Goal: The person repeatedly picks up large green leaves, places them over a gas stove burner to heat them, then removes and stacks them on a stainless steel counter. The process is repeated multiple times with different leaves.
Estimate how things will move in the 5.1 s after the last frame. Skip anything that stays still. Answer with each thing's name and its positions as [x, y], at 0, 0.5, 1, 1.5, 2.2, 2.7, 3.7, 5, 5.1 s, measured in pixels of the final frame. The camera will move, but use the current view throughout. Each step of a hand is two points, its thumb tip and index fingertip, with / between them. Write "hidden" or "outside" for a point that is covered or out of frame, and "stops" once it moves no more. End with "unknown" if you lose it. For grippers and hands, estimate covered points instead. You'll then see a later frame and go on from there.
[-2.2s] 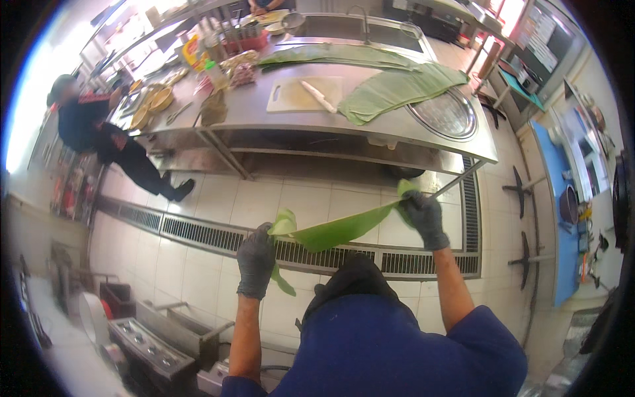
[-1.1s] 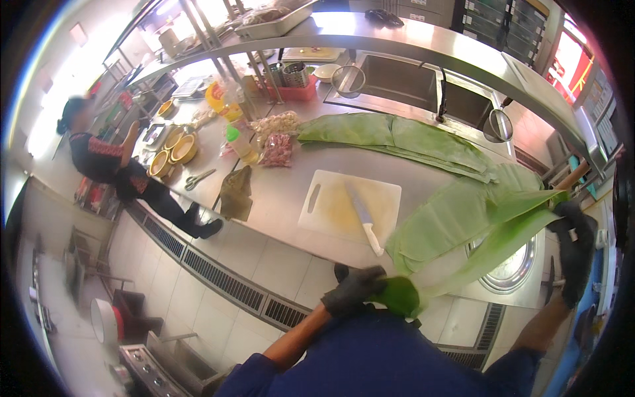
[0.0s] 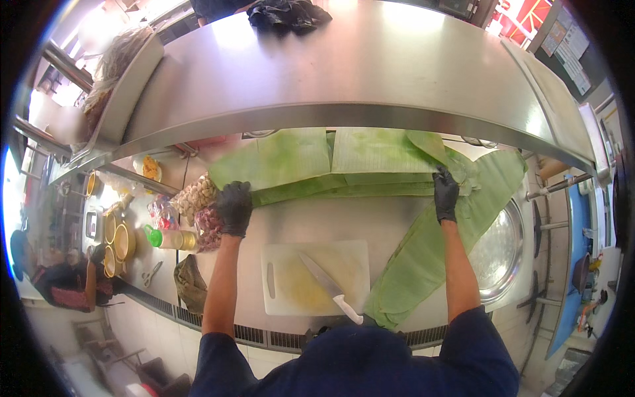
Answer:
torn green banana leaf: [335, 154] [356, 159] [366, 156] [349, 163] [349, 163] [349, 163] [349, 163] hidden hidden
long green banana leaf: [437, 243] [437, 243] [437, 243] [448, 237] [467, 237] [425, 290] outside hidden hidden
left hand: [245, 190]/[246, 188] [259, 204]/[259, 197] [264, 206]/[258, 194] [319, 260]/[316, 245] [430, 316]/[434, 310] [384, 316]/[383, 303] outside unknown
right hand: [437, 175]/[439, 167] [429, 182]/[434, 176] [453, 195]/[459, 191] [449, 255]/[458, 257] [438, 263]/[433, 262] [411, 306]/[400, 299] [338, 371]/[328, 368] outside outside

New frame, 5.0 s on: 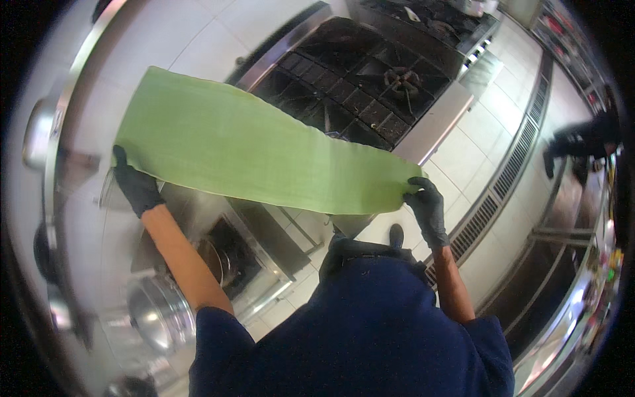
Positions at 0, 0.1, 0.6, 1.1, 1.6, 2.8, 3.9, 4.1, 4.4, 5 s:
long green banana leaf: [268, 154] [255, 134] [271, 115] [277, 122] [284, 124] [297, 125] [319, 134] [321, 135] [323, 138] [332, 143]
left hand: [118, 148]/[129, 138] [118, 122]/[128, 113] [182, 79]/[187, 82] [198, 79]/[203, 76] [210, 82]/[213, 78] [216, 88]/[219, 83] [230, 96]/[231, 92] [234, 98]/[236, 94] [226, 98]/[237, 94] [233, 103]/[239, 100]
right hand: [407, 195]/[410, 181] [395, 192]/[395, 182] [363, 184]/[364, 178] [371, 186]/[372, 184] [373, 190]/[374, 186] [389, 197]/[393, 198] [406, 213]/[413, 206] [405, 212]/[415, 207] [410, 216]/[411, 215] [416, 229]/[421, 227]

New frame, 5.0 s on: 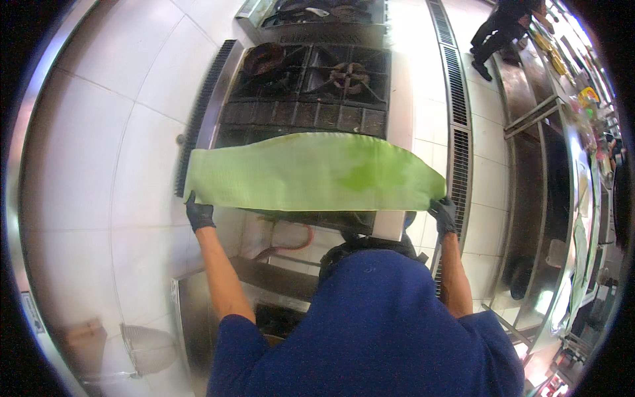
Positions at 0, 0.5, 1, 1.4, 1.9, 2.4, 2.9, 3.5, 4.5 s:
long green banana leaf: [316, 173] [319, 177] [320, 173] [327, 171] [337, 173] [351, 176] [368, 173] [390, 177] [391, 178]
left hand: [194, 190]/[197, 183] [193, 194]/[188, 188] [200, 193]/[198, 188] [204, 192]/[201, 189] [209, 192]/[207, 191] [274, 219]/[280, 217] [399, 212]/[406, 216] [378, 212]/[381, 206] [384, 211]/[389, 206]
right hand: [432, 198]/[435, 194] [442, 204]/[445, 197] [450, 203]/[452, 197] [455, 204]/[457, 199] [465, 209]/[468, 204] [473, 220]/[476, 214] [480, 216]/[478, 212] [495, 222]/[492, 215] [491, 231]/[491, 221]

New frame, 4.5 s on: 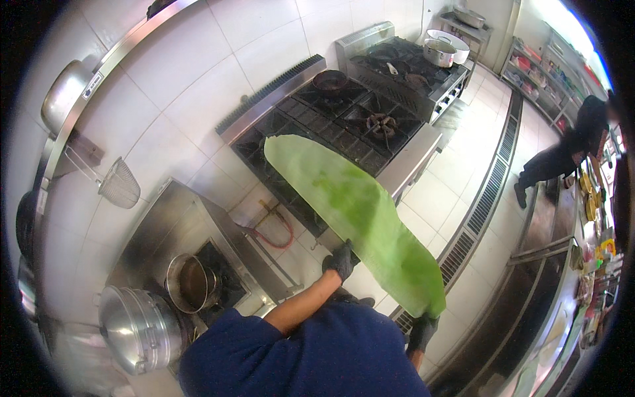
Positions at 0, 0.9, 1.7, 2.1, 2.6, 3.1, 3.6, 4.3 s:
long green banana leaf: [365, 214] [371, 227] [378, 232] [381, 235] [386, 240] [396, 246] [416, 249] [498, 302]
left hand: [347, 240]/[353, 239] [347, 241]/[354, 241] [362, 250]/[373, 249] [366, 251]/[377, 250] [365, 255]/[378, 254] [378, 259]/[391, 259] [397, 258]/[410, 262] [471, 219]/[479, 228]
right hand: [427, 310]/[433, 303] [434, 325]/[440, 319] [437, 330]/[442, 325] [436, 333]/[440, 328] [434, 338]/[438, 334] [435, 344]/[442, 340] [450, 352]/[455, 348] [485, 371]/[491, 373]

